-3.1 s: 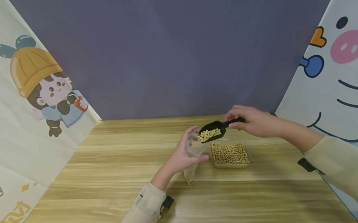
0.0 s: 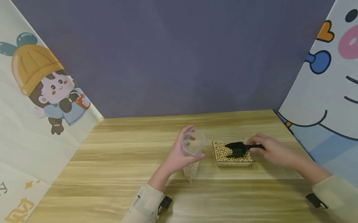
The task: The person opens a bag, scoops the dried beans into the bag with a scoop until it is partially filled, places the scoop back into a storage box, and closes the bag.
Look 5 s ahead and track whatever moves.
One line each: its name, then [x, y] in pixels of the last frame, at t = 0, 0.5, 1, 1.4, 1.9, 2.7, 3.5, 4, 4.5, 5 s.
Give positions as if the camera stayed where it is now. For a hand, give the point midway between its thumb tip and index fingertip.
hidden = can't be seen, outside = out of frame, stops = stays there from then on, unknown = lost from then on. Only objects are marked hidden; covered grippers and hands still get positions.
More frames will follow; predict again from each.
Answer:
black plastic scoop: [241, 148] [237, 149] [239, 149] [247, 147] [245, 129] [212, 128] [219, 126] [254, 139] [255, 148] [245, 152]
right hand: [250, 149] [245, 149] [247, 149] [259, 147] [258, 128] [223, 124] [231, 121] [265, 134] [263, 143] [255, 151]

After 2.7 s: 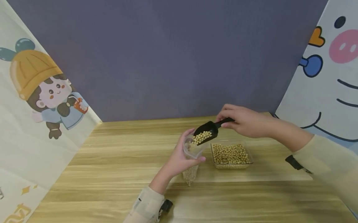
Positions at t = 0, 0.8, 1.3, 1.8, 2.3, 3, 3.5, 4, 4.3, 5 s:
black plastic scoop: [210, 130] [217, 128] [252, 140] [252, 149] [243, 154] [235, 156] [235, 155] [234, 155] [232, 155] [236, 152]
right hand: [221, 126] [229, 123] [262, 136] [261, 144] [252, 153] [243, 157] [243, 156] [242, 155] [240, 155] [246, 153]

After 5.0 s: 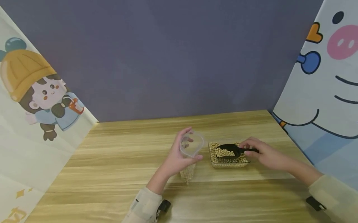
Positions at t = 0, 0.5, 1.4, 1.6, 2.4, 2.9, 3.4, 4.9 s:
black plastic scoop: [234, 151] [235, 127] [218, 123] [236, 125] [238, 142] [232, 146] [230, 146] [241, 138]
right hand: [244, 151] [249, 125] [231, 118] [248, 121] [249, 140] [240, 145] [237, 147] [254, 137]

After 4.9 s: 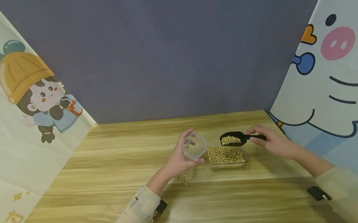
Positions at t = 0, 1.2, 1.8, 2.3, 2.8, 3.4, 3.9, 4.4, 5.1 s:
black plastic scoop: [238, 138] [205, 140] [224, 136] [245, 140] [241, 148] [231, 151] [228, 153] [230, 152] [230, 133]
right hand: [250, 138] [215, 137] [239, 135] [259, 139] [251, 145] [240, 151] [238, 153] [241, 152] [244, 132]

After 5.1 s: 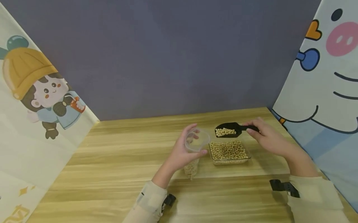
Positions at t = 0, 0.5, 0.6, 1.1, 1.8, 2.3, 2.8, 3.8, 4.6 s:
black plastic scoop: [233, 129] [212, 124] [210, 125] [221, 124] [247, 135] [239, 139] [247, 142] [243, 148] [233, 151]
right hand: [247, 128] [225, 119] [222, 120] [237, 119] [256, 129] [247, 134] [252, 136] [253, 146] [241, 152]

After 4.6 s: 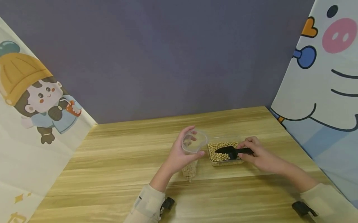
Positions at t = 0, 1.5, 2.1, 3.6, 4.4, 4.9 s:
black plastic scoop: [232, 152] [236, 145] [216, 130] [237, 144] [228, 148] [225, 150]
right hand: [239, 153] [248, 144] [228, 126] [246, 141] [238, 149] [235, 149]

